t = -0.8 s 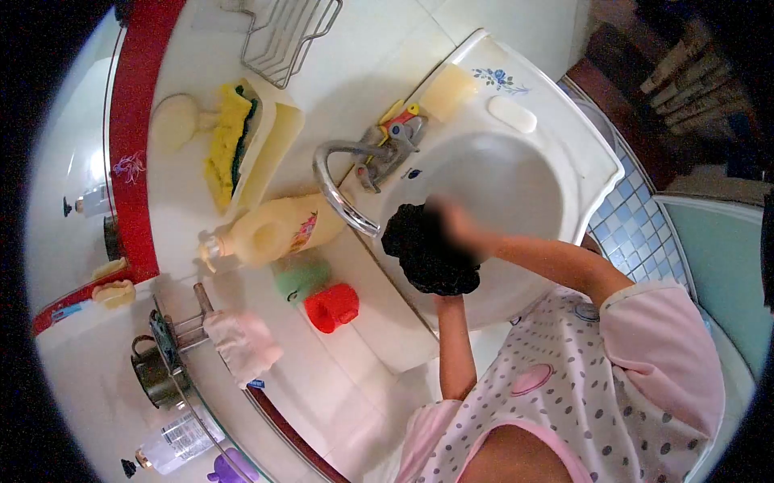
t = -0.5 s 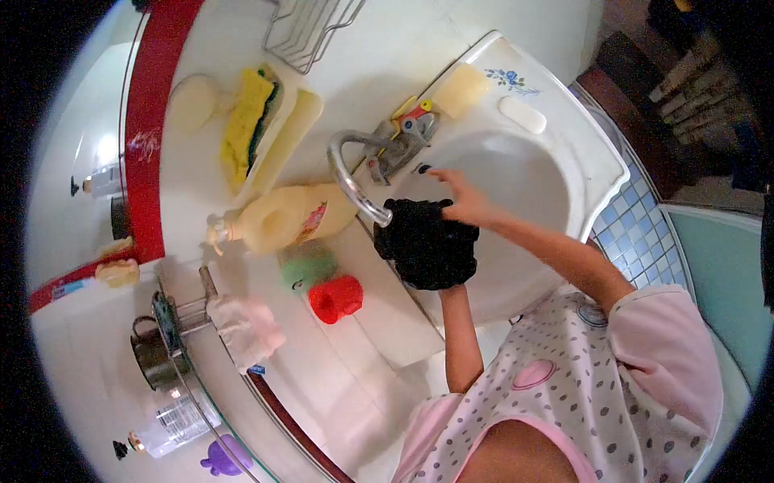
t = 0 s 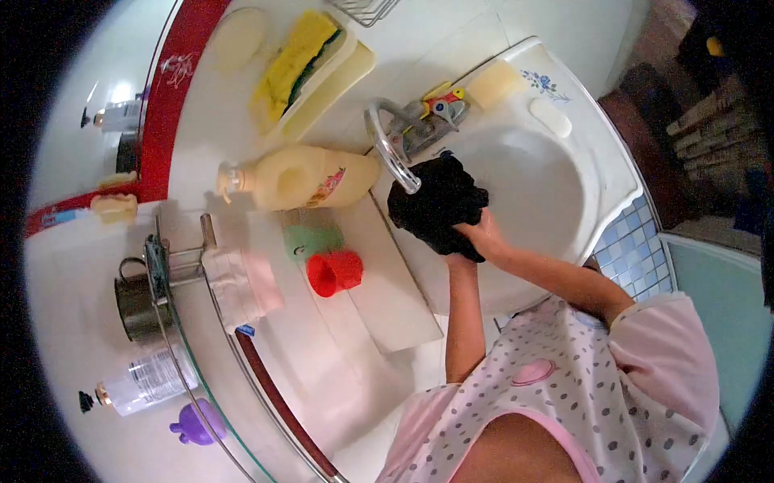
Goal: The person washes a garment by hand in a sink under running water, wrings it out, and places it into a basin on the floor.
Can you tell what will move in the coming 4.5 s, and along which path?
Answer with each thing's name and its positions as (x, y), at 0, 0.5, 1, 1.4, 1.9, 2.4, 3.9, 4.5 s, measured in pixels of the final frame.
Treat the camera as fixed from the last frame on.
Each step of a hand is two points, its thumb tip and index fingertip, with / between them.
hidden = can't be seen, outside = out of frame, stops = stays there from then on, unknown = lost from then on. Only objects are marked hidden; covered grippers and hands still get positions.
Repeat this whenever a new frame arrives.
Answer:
black garment: (438, 206) (425, 215) (418, 218) (404, 213) (400, 219) (447, 156) (593, 164) (593, 164)
left hand: (435, 215)/(447, 195) (430, 216)/(442, 191) (457, 211)/(469, 184) (480, 195)/(487, 170) (499, 192)/(494, 167) (573, 144)/(563, 118) (679, 122)/(672, 101) unknown
right hand: (453, 225)/(458, 198) (460, 238)/(449, 201) (492, 246)/(480, 203) (509, 234)/(496, 190) (508, 227)/(501, 181) (570, 177)/(577, 127) (699, 251)/(706, 251) unknown

